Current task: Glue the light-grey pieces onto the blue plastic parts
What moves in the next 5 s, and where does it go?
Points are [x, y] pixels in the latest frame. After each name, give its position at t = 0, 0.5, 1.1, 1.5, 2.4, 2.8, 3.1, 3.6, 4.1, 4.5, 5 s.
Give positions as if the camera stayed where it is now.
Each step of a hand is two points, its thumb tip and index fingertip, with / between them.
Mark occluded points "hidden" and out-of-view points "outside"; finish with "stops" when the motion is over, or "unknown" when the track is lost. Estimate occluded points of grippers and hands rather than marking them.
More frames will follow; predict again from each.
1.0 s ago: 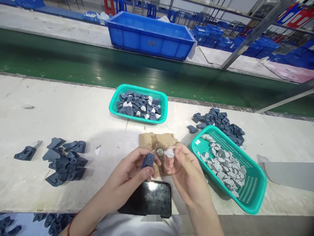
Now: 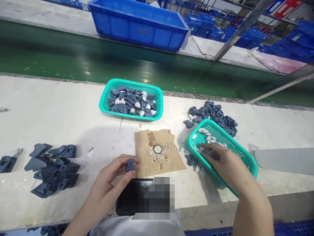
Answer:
blue plastic part: [130, 166] [135, 168] [142, 170] [154, 174] [150, 170] [147, 170] [147, 169] [148, 162] hidden hidden hidden
light-grey piece: hidden hidden [207, 152] [194, 161] [160, 165] [155, 164] [155, 164] [160, 160] hidden hidden hidden
light-grey piece: hidden hidden hidden hidden hidden hidden hidden hidden hidden [207, 143] [174, 149]
left hand: [133, 167]/[138, 164] [140, 170]/[144, 165] [145, 172]/[150, 167] [156, 178]/[163, 170] [152, 174]/[160, 162] [151, 174]/[157, 167] [152, 169]/[159, 167] [154, 163]/[160, 163] [102, 104]/[98, 91] [77, 150]/[77, 147] [78, 151]/[78, 149]
right hand: [202, 151]/[201, 149] [199, 148]/[198, 151] [208, 150]/[209, 150] [199, 157]/[197, 156] [160, 152]/[172, 170] [155, 155]/[166, 173] [156, 152]/[157, 170] [163, 155]/[163, 171] [200, 152]/[200, 150] [204, 145]/[204, 142] [174, 149]/[171, 146]

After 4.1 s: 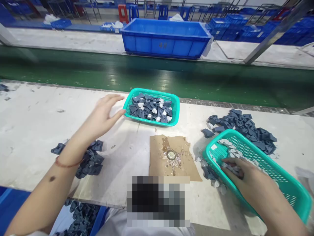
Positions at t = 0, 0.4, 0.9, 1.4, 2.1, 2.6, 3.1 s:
light-grey piece: hidden [227, 155] [188, 155] [182, 152] [175, 156] [177, 155] [179, 158]
left hand: [127, 109]/[124, 98] [104, 145]/[104, 142] [104, 145]/[104, 144] [104, 140]/[105, 136] [152, 163]/[153, 159] [155, 162]/[153, 158] [154, 159]/[156, 156]
right hand: [220, 165]/[220, 163] [224, 157]/[224, 154] [188, 155]/[185, 152] [181, 153]/[180, 147] [176, 158]/[173, 157] [177, 158]/[175, 154] [179, 160]/[180, 153]

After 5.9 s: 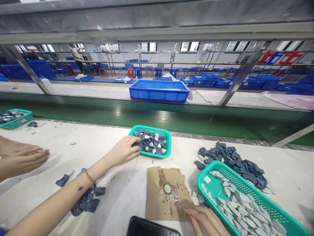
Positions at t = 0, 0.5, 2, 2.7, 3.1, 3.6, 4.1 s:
green perforated basket: [150, 142] [131, 139] hidden hidden hidden hidden hidden
light-grey piece: hidden hidden [175, 190] [169, 188] [172, 188] [164, 191] [170, 190]
left hand: [140, 154]/[140, 152] [121, 148]/[122, 149] [150, 191]/[151, 189] [151, 193]/[149, 192] [149, 190]/[151, 191] [153, 194]/[153, 195] [154, 198]/[158, 193]

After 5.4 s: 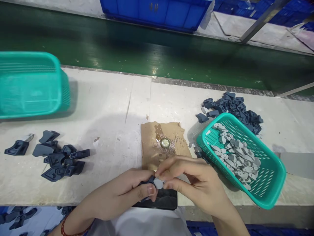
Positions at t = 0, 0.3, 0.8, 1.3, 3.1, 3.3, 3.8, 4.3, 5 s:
blue plastic part: [149, 184] [150, 187] [148, 188] [101, 93] [136, 94] stops
light-grey piece: [158, 183] [160, 178] [160, 178] [106, 84] [143, 95] stops
blue plastic part: hidden hidden hidden hidden [79, 173] [106, 164] [136, 154] [142, 157] [147, 161]
light-grey piece: hidden hidden hidden hidden [183, 145] [178, 144] [169, 146] [169, 145] [168, 157]
left hand: [159, 185]/[154, 205] [163, 179]/[154, 204] [163, 177]/[146, 197] [112, 99]/[108, 95] [87, 176]/[94, 162] [109, 165]/[113, 152] [138, 155]/[141, 147] [141, 155]/[144, 150] [153, 161]/[153, 159]
right hand: [162, 183]/[161, 187] [164, 177]/[166, 183] [160, 178]/[160, 187] [164, 199]/[159, 204] [186, 142]/[179, 137] [180, 141]/[177, 141] [170, 149]/[167, 149] [170, 148]/[166, 149] [170, 149]/[169, 155]

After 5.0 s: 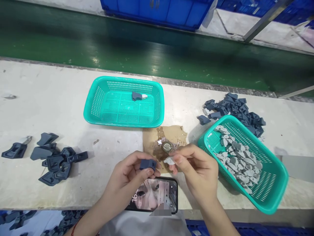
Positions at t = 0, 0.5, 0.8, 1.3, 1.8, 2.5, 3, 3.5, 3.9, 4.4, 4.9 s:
blue plastic part: [148, 165] [149, 165] [149, 168] [154, 170] [125, 96] stops
light-grey piece: [169, 161] [160, 164] [160, 167] [167, 170] [116, 97] stops
blue plastic part: [78, 157] [78, 157] [78, 157] [78, 157] [77, 157] [76, 158] [88, 158] [128, 166] [135, 167] [143, 168] [140, 166]
light-grey piece: hidden hidden hidden hidden hidden [191, 147] [173, 147] [177, 149] [173, 146] [170, 148] [177, 151]
left hand: [154, 166]/[154, 164] [156, 168]/[157, 165] [155, 170]/[158, 169] [159, 172]/[164, 169] [110, 131]/[111, 118] [76, 160]/[79, 152] [95, 160]/[93, 154] [135, 166]/[133, 161] [139, 167]/[138, 161] [141, 166]/[144, 159] [146, 168]/[146, 162]
right hand: [171, 155]/[170, 160] [161, 158]/[163, 173] [162, 159]/[168, 176] [170, 164]/[171, 182] [222, 142]/[222, 144] [193, 147]/[186, 144] [176, 143]/[173, 147] [178, 146]/[178, 147] [174, 148]/[172, 148] [172, 150]/[170, 152] [179, 150]/[178, 149]

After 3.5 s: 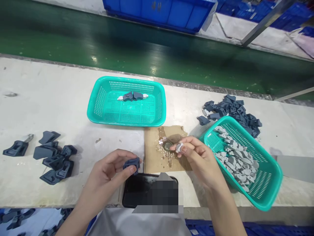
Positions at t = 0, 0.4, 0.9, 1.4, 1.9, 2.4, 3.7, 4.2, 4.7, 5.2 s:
blue plastic part: [132, 165] [137, 165] [146, 167] [143, 164] [150, 179] [149, 182] [120, 99] stops
light-grey piece: [179, 147] [175, 145] [172, 147] [180, 149] [165, 174] [160, 180] [112, 99] stops
blue plastic part: hidden hidden hidden hidden hidden hidden hidden [51, 137] [90, 146] [134, 156]
light-grey piece: hidden hidden hidden hidden hidden hidden hidden [214, 151] [181, 148] [181, 144]
left hand: [138, 164]/[136, 159] [142, 165]/[140, 160] [144, 164]/[146, 158] [149, 166]/[149, 161] [155, 183]/[163, 194] [156, 182]/[157, 196] [56, 138]/[50, 125] [69, 134]/[59, 133] unknown
right hand: [179, 145]/[179, 146] [175, 147]/[173, 147] [173, 149]/[172, 151] [180, 149]/[179, 148] [167, 172]/[163, 175] [161, 177]/[158, 182] [221, 153]/[219, 153] [217, 149]/[216, 151] [183, 147]/[178, 144] [183, 143]/[177, 140]

